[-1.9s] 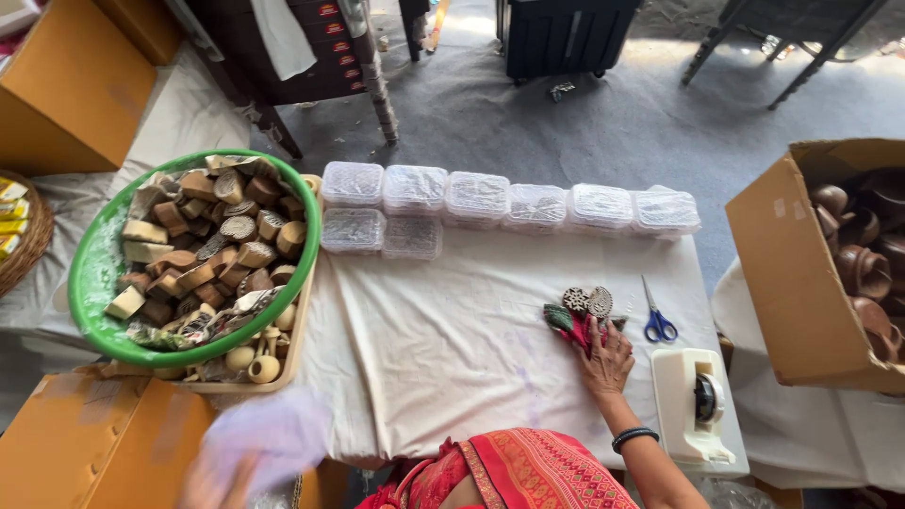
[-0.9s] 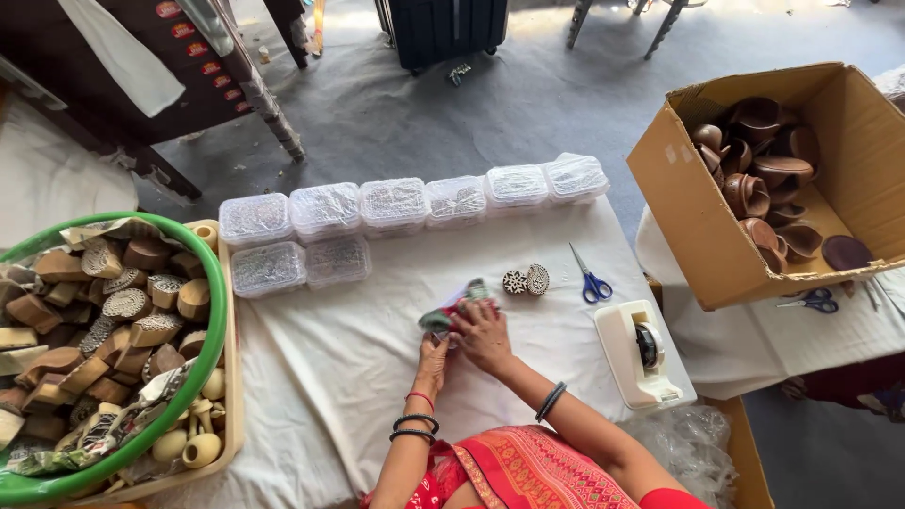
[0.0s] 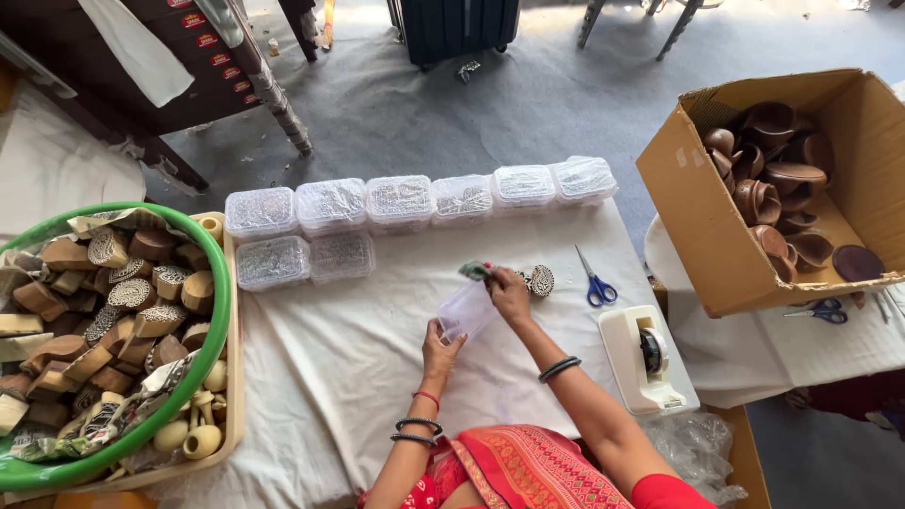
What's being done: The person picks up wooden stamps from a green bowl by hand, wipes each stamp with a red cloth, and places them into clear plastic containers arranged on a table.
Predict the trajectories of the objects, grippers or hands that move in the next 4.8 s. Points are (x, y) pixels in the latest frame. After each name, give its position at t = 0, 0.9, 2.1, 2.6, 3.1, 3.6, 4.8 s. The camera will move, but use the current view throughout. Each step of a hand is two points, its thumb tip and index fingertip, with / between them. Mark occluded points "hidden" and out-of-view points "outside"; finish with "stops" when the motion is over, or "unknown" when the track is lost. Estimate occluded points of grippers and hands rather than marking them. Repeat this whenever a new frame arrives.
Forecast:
clear plastic container with hinged lid: (467, 312) (466, 299) (455, 294) (465, 315) (469, 318) hidden (471, 330)
red and green patterned cloth: (481, 271) (444, 299) (459, 334) (473, 264) (464, 268) (447, 319) (454, 311)
left hand: (464, 333)/(449, 321) (465, 306)/(457, 292) (431, 291)/(451, 282) (444, 301)/(466, 290) (445, 303)/(466, 291) (444, 315)/(454, 298) (480, 327)/(468, 308)
right hand: (485, 282)/(484, 274) (463, 307)/(458, 294) (470, 341)/(469, 324) (472, 290)/(472, 270) (468, 292)/(465, 270) (454, 334)/(449, 313) (470, 310)/(464, 293)

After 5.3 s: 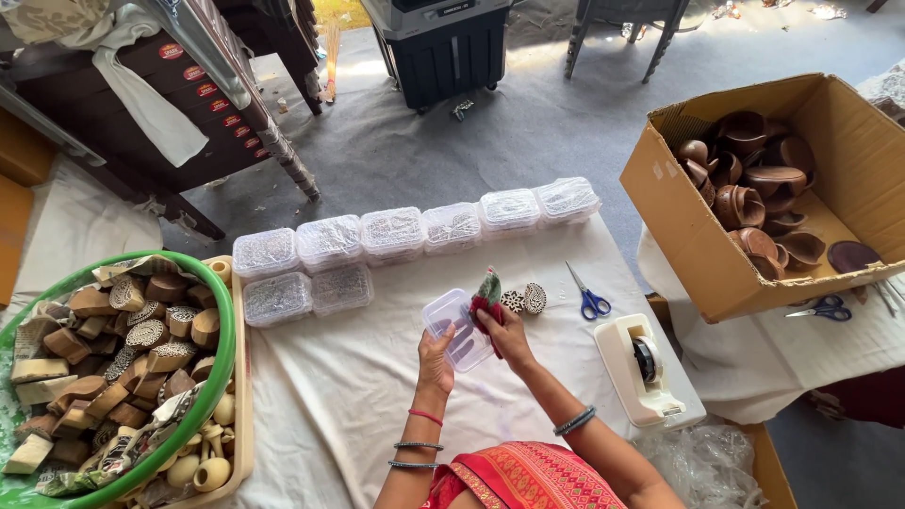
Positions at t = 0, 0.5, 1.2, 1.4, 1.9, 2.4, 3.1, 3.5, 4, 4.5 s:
clear plastic container with hinged lid: (457, 329) (478, 335) (455, 319) (460, 314) (470, 325) (468, 340) (471, 342) (472, 346) (462, 324) (485, 340)
red and green patterned cloth: (486, 300) (499, 290) (513, 337) (508, 324) (531, 282) (481, 326) (485, 324) (482, 332) (502, 325) (516, 311)
left hand: (453, 325)/(449, 313) (474, 331)/(468, 318) (446, 317)/(441, 306) (462, 322)/(452, 306) (471, 339)/(457, 321) (474, 347)/(461, 327) (480, 354)/(468, 333) (486, 356)/(473, 336) (456, 333)/(451, 324) (472, 340)/(466, 329)
right hand: (481, 310)/(477, 307) (491, 298)/(492, 295) (514, 324)/(511, 320) (501, 313)/(496, 312) (515, 295)/(520, 299) (487, 331)/(486, 317) (492, 330)/(484, 315) (496, 328)/(490, 313) (513, 329)/(503, 301) (517, 312)/(508, 314)

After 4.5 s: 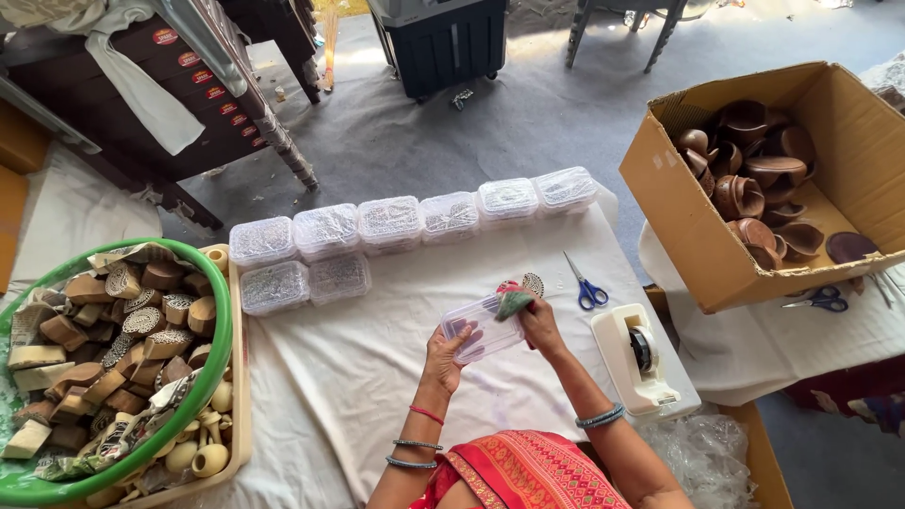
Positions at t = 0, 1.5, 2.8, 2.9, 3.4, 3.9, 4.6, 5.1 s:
clear plastic container with hinged lid: (481, 328) (477, 331) (470, 316) (473, 317) (450, 295) (465, 321) (479, 313) (467, 308)
red and green patterned cloth: (512, 300) (487, 322) (509, 317) (511, 310) (490, 354) (483, 315) (461, 345) (482, 313)
left hand: (467, 328)/(462, 318) (485, 333)/(474, 312) (454, 317)/(434, 305) (452, 315)/(439, 309) (433, 308)/(430, 305) (476, 330)/(459, 310) (465, 332)/(462, 318) (464, 321)/(460, 315)
right hand: (513, 300)/(504, 302) (492, 322)/(481, 294) (511, 319)/(504, 295) (515, 308)/(510, 286) (501, 344)/(492, 316) (495, 309)/(483, 282) (465, 359)/(452, 339) (493, 320)/(484, 294)

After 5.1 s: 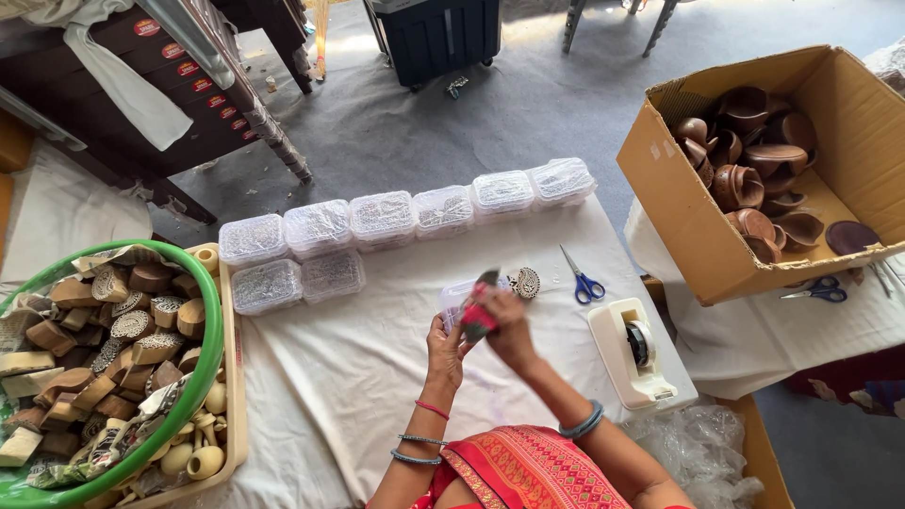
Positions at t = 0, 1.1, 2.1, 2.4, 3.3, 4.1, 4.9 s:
clear plastic container with hinged lid: (464, 305) (457, 304) (472, 331) (470, 332) (471, 327) (454, 317) (438, 309)
red and green patterned cloth: (479, 311) (479, 305) (488, 319) (495, 300) (482, 322) (489, 313) (495, 344)
left hand: (461, 319)/(457, 312) (451, 321)/(448, 312) (485, 347)/(472, 331) (475, 332)/(462, 325) (463, 321)/(459, 322) (433, 311)/(446, 314) (416, 306)/(437, 302)

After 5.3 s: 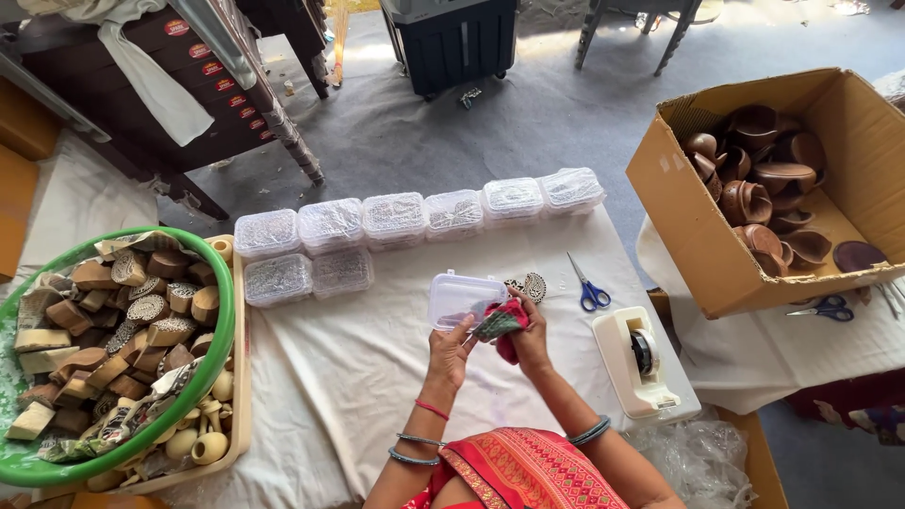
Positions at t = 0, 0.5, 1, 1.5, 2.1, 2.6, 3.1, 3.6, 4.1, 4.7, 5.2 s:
clear plastic container with hinged lid: (465, 301) (459, 310) (467, 314) (473, 307) (478, 319) (475, 315) (477, 337) (484, 328) (487, 339) (456, 327) (484, 350)
red and green patterned cloth: (502, 324) (485, 324) (497, 330) (541, 368) (526, 289) (530, 340) (530, 340) (530, 340) (530, 340) (522, 333) (490, 302)
left hand: (464, 316)/(462, 306) (450, 313)/(448, 304) (457, 321)/(452, 307) (447, 325)/(459, 315) (449, 323)/(453, 314) (470, 334)/(446, 310) (463, 329)/(469, 312) (463, 339)/(453, 309) (442, 319)/(458, 309) (422, 317)/(439, 320) (462, 333)/(468, 332)
right hand: (505, 313)/(514, 285) (494, 317)/(486, 292) (495, 328)/(483, 297) (506, 360)/(502, 326) (515, 278)/(504, 268) (500, 333)/(517, 304) (478, 357)/(486, 308) (515, 311)/(507, 307) (511, 291)/(508, 301) (511, 346)/(535, 315) (495, 310)/(498, 293)

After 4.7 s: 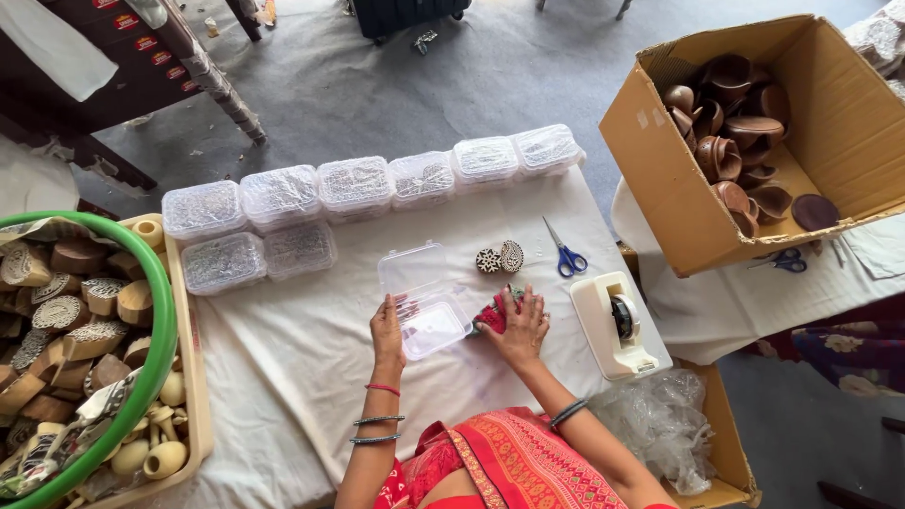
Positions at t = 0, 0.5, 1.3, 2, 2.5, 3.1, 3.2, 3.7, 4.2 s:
clear plastic container with hinged lid: (426, 303) (455, 325) (458, 308) (458, 304) (458, 308) (449, 304) (450, 299) (454, 299) (471, 284)
red and green patterned cloth: (501, 314) (470, 289) (467, 290) (471, 288) (473, 275) (482, 303) (474, 314) (458, 330) (477, 298)
left hand: (389, 295)/(407, 296) (433, 309)/(438, 307) (458, 320)/(451, 309) (444, 315)/(442, 303) (455, 319)/(454, 306) (425, 294)/(430, 288) (428, 292)/(438, 287) (425, 286)/(438, 278) (451, 284)/(458, 279)
right hand: (484, 320)/(507, 287) (468, 286)/(470, 268) (464, 286)/(460, 267) (472, 292)/(472, 277) (472, 273)/(476, 258) (480, 300)/(482, 283) (467, 308)/(473, 294) (455, 340)/(444, 328) (464, 298)/(466, 285)

